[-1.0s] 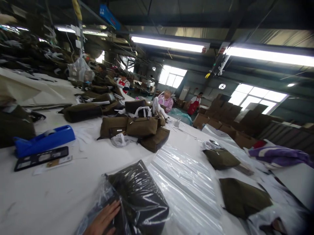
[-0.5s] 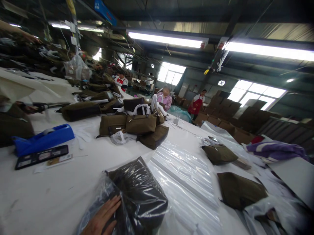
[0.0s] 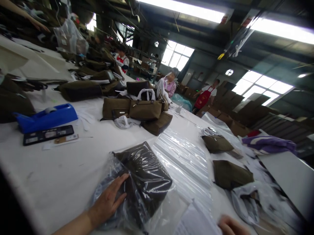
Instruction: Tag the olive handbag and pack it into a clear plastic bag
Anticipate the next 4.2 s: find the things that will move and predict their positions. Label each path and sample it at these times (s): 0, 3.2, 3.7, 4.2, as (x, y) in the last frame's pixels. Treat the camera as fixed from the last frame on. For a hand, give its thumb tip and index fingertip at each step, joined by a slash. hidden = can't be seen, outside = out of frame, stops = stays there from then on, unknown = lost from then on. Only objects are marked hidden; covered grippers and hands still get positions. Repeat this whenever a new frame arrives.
olive handbag with wrapped handles: (146, 110) (145, 110) (145, 111) (154, 111)
left hand: (125, 192)/(128, 175) (154, 94)/(151, 94) (156, 86)/(156, 88) (173, 79)/(175, 81)

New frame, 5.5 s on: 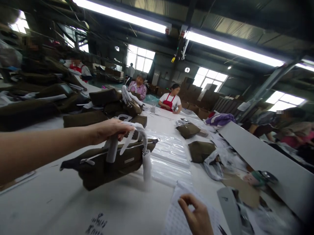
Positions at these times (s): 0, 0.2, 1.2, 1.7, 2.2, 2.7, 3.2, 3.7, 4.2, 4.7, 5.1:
olive handbag with wrapped handles: (113, 163) (117, 181) (122, 215) outside (135, 195) (132, 213) (132, 212) (133, 211) (132, 208) (132, 203) (134, 205)
left hand: (136, 129)/(125, 135) (135, 147)/(126, 152) outside (92, 195)/(97, 197) (121, 189)/(115, 169) (108, 216)/(106, 191) (109, 211)/(106, 185) (116, 205)/(113, 181) (131, 202)/(134, 183) (133, 200)/(137, 183) (121, 171)/(125, 166)
right hand: (178, 199)/(179, 202) (157, 189)/(164, 170) (162, 214)/(153, 195) (160, 213)/(163, 201) (154, 187)/(158, 176) (160, 202)/(161, 196) (167, 207)/(165, 204) (158, 197)/(160, 197) (141, 201)/(143, 182) (136, 200)/(142, 179) (166, 180)/(169, 170)

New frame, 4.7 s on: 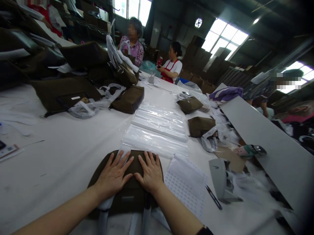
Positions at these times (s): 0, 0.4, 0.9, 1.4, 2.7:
clear plastic bag: hidden (157, 134) (155, 135) (155, 130) (155, 125)
left hand: (130, 176)/(134, 160) (112, 153)/(117, 146) (145, 137)/(142, 136) (145, 131)/(146, 133) (137, 129)/(139, 128)
right hand: (133, 176)/(138, 157) (164, 159)/(167, 149) (155, 148)/(155, 145) (158, 136)/(158, 135) (160, 136)/(162, 133)

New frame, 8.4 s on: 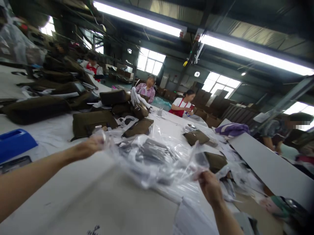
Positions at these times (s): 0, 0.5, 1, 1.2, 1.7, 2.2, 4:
olive handbag with wrapped handles: (152, 159) (132, 191) (137, 192) (133, 184) stops
clear plastic bag: (153, 162) (131, 199) (133, 204) (124, 201) (124, 195) stops
white sheet of sticker labels: (194, 221) (194, 221) (194, 221) (194, 221) outside outside (200, 210)
right hand: (200, 168)/(196, 174) (173, 226)/outside outside/(202, 232) outside outside outside/(215, 229) (219, 208)/(216, 209)

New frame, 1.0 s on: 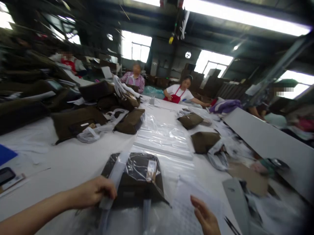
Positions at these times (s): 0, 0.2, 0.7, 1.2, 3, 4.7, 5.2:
olive handbag with wrapped handles: (132, 180) (127, 174) (125, 175) (125, 175) (125, 175) (119, 176) (125, 166)
clear plastic bag: (132, 191) (122, 190) (121, 185) (121, 185) (121, 185) (127, 180) (133, 160)
white sheet of sticker labels: (194, 208) (194, 208) (201, 223) (208, 214) (189, 188) hidden hidden
left hand: (111, 194)/(121, 199) (164, 187)/(166, 186) (184, 193)/(183, 192) (185, 183)/(185, 183) (171, 192)/(176, 179) (95, 176)/(97, 168) unknown
right hand: (198, 209)/(195, 202) (215, 227)/(218, 219) (206, 220)/(207, 211) (208, 204)/(208, 197) (208, 180)/(206, 181) (91, 174)/(90, 163) unknown

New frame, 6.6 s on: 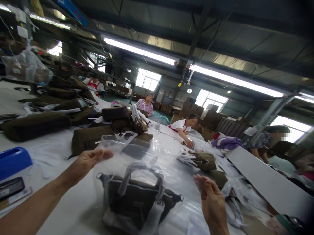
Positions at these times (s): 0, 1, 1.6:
olive handbag with wrapped handles: (139, 206) (137, 197) (138, 195)
clear plastic bag: (147, 189) (133, 221) (128, 225)
left hand: (104, 148)/(109, 151) outside outside
right hand: (207, 179)/(204, 177) outside outside

